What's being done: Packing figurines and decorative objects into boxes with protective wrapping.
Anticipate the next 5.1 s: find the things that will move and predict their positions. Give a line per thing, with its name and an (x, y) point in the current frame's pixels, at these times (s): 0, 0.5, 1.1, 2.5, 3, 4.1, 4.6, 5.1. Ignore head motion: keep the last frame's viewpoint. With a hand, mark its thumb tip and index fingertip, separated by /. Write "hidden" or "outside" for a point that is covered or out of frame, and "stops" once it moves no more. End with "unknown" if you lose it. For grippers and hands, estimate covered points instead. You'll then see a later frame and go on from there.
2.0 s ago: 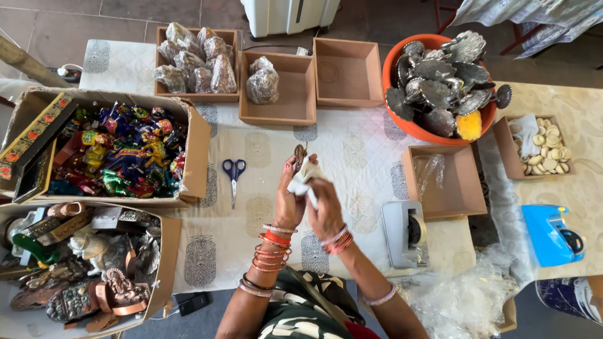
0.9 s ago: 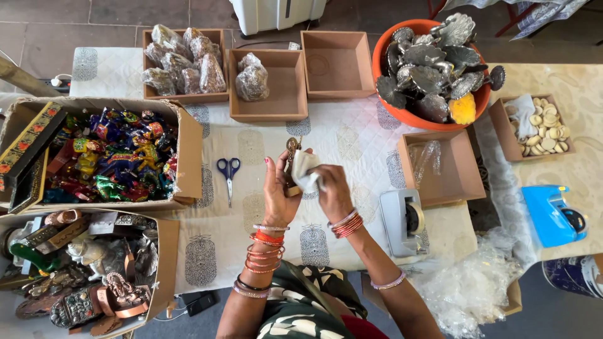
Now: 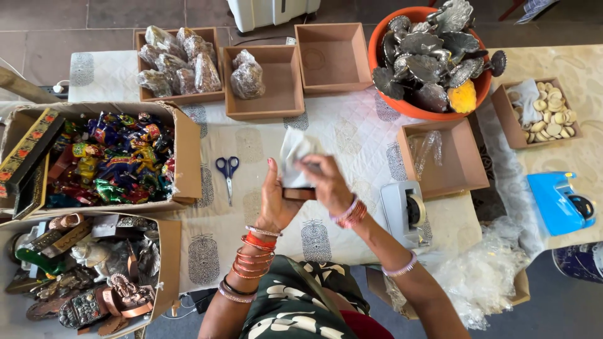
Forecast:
copper-colored deity figurine: (299, 185) (292, 167) (292, 181) (290, 177) (287, 179) (301, 182) stops
white wiping cloth: (298, 157) (290, 179) (292, 165) (292, 160) (287, 160) (301, 148) (300, 140) (305, 146)
left hand: (268, 161)/(302, 161) (254, 164)/(288, 153) (262, 163)/(296, 163) (264, 166)/(293, 162) (264, 168)/(288, 160) (289, 173)/(301, 159) (282, 171)/(298, 157) (272, 167)/(300, 157)
right hand: (319, 173)/(301, 159) (306, 192)/(281, 181) (306, 179)/(285, 168) (293, 205)/(286, 175) (287, 218)/(285, 175) (317, 164)/(308, 140) (313, 157)/(308, 142) (310, 159)/(307, 144)

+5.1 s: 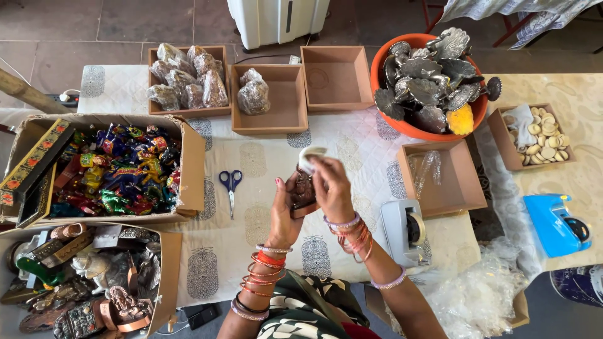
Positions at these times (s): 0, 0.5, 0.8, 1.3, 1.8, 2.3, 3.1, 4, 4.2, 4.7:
copper-colored deity figurine: (301, 191) (292, 187) (291, 186) (291, 183) (294, 178) (293, 176) (297, 174) (297, 190) (303, 191) (309, 190)
white wiping cloth: (310, 159) (301, 181) (307, 180) (298, 185) (293, 193) (289, 191) (295, 192) (298, 180) (319, 159) (327, 205)
left hand: (277, 179)/(304, 170) (264, 176)/(293, 163) (262, 177)/(292, 165) (261, 179)/(290, 167) (259, 181)/(291, 168) (257, 180)/(292, 170) (260, 179)/(293, 170) (263, 177)/(302, 173) (265, 177)/(305, 171) (287, 180)/(308, 170)
right hand: (314, 172)/(312, 158) (316, 197)/(302, 189) (321, 198)/(307, 188) (308, 204)/(297, 196) (298, 218)/(284, 209) (307, 211)/(291, 203) (303, 217)/(294, 209) (307, 196)/(298, 187) (330, 164)/(327, 156) (330, 192)/(328, 183)

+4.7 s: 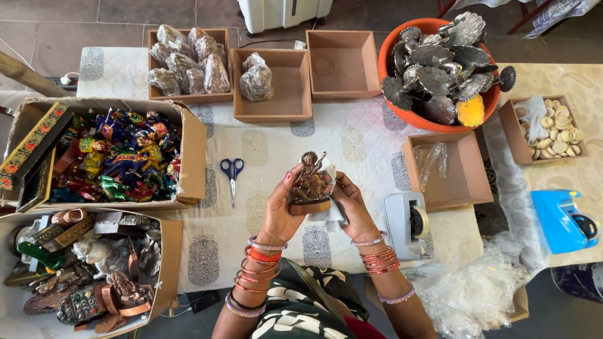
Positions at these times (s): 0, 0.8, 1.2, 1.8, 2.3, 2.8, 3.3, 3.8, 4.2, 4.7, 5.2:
copper-colored deity figurine: (309, 185) (311, 181) (307, 187) (309, 193) (308, 195) (302, 190) (290, 176) (309, 183) (298, 181) (309, 194) (295, 201)
white wiping cloth: (328, 200) (323, 206) (313, 171) (314, 155) (312, 155) (309, 165) (303, 198) (320, 221) (327, 207) (316, 172) (300, 172)
left hand: (287, 174)/(309, 164) (303, 177)/(309, 171) (295, 181)/(302, 166) (298, 179)/(320, 176) (297, 179)/(321, 179) (288, 177)/(307, 186) (267, 169)/(289, 153) (307, 184)/(301, 177) (288, 176)/(295, 165) (284, 181)/(313, 181) (272, 182)/(305, 183)
right hand: (331, 187)/(329, 177) (329, 195)/(325, 182) (314, 180)/(311, 174) (318, 165)/(319, 156) (320, 169)/(315, 159) (316, 178)/(308, 161) (311, 218)/(300, 206) (330, 198)/(327, 186) (331, 199)/(327, 184) (325, 187)/(316, 175) (308, 186)/(302, 173)

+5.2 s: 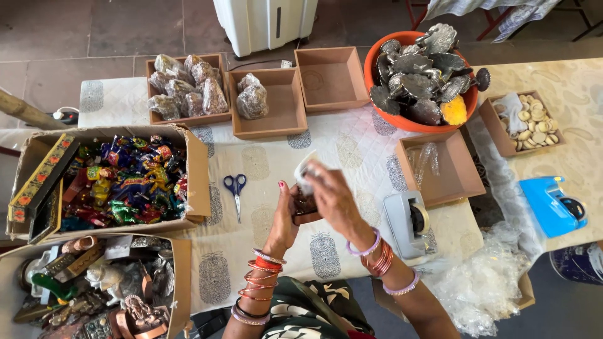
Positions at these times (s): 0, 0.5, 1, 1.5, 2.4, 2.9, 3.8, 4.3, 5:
copper-colored deity figurine: (304, 201) (288, 202) (299, 186) (310, 188) (318, 185) (317, 202) (295, 193) (299, 195) (302, 194)
white wiping cloth: (307, 171) (294, 188) (296, 197) (306, 198) (317, 197) (321, 177) (312, 187) (347, 185) (347, 185)
left hand: (281, 184)/(312, 183) (265, 186)/(298, 195) (277, 176)/(301, 179) (286, 181)/(311, 184) (294, 182)/(318, 182) (295, 181)/(319, 185) (284, 178)/(295, 180) (290, 200)/(291, 192) (278, 207)/(270, 189)
right hand: (316, 184)/(309, 173) (299, 202)/(289, 196) (297, 214)/(291, 209) (309, 217)/(300, 208) (319, 213)/(315, 209) (334, 196)/(321, 187) (328, 201)/(314, 194) (369, 249)/(369, 241) (448, 298)/(445, 293)

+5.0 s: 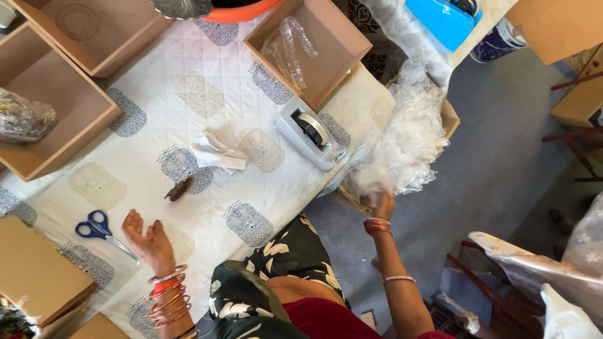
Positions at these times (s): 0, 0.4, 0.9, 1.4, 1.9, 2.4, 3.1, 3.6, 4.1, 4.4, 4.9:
clear plastic wrap sheet: hidden (371, 178) (351, 162) (257, 208) (250, 198) (234, 204) (95, 207) (163, 202) (166, 205) (154, 212) (156, 237)
crumpled bunch of clear plastic wrap: (375, 177) (388, 169) (384, 169) (285, 116) (307, 105) (438, 131) (362, 175) hidden hidden hidden hidden
left hand: (161, 222)/(136, 210) (159, 217)/(146, 206) (297, 223)/(274, 167) (249, 190)/(245, 166) (233, 189)/(243, 182) (205, 187)/(215, 184) (49, 228)/(78, 198) (124, 216)/(153, 198) (142, 219)/(170, 199) (174, 208)/(177, 202) (147, 217)/(162, 215)
right hand: (382, 187)/(378, 183) (396, 173)/(391, 171) (415, 154)/(396, 138) (316, 109)/(298, 106) (330, 90)/(314, 89) (467, 127)/(458, 121) (350, 185)/(355, 184) (312, 193)/(309, 183) (190, 210)/(181, 201) (183, 216)/(173, 209) (193, 214)/(188, 210)

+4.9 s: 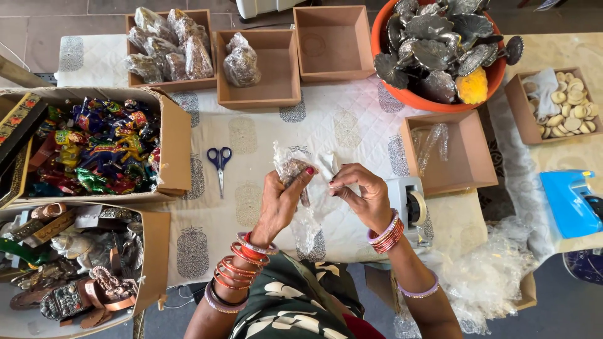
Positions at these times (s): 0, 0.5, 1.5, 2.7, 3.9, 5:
clear plastic wrap sheet: (301, 188) (309, 190) (298, 181) (305, 178) (308, 204) (296, 179)
left hand: (311, 172)/(314, 178) (311, 178)/(316, 179) (302, 178)/(305, 162) (310, 179)/(312, 171) (286, 197)/(288, 156) (292, 206)/(283, 191)
right hand: (331, 192)/(335, 186) (350, 179)/(350, 176) (386, 241)/(374, 225) (339, 189)/(334, 190) (373, 187)/(339, 187) (317, 163)/(319, 158)

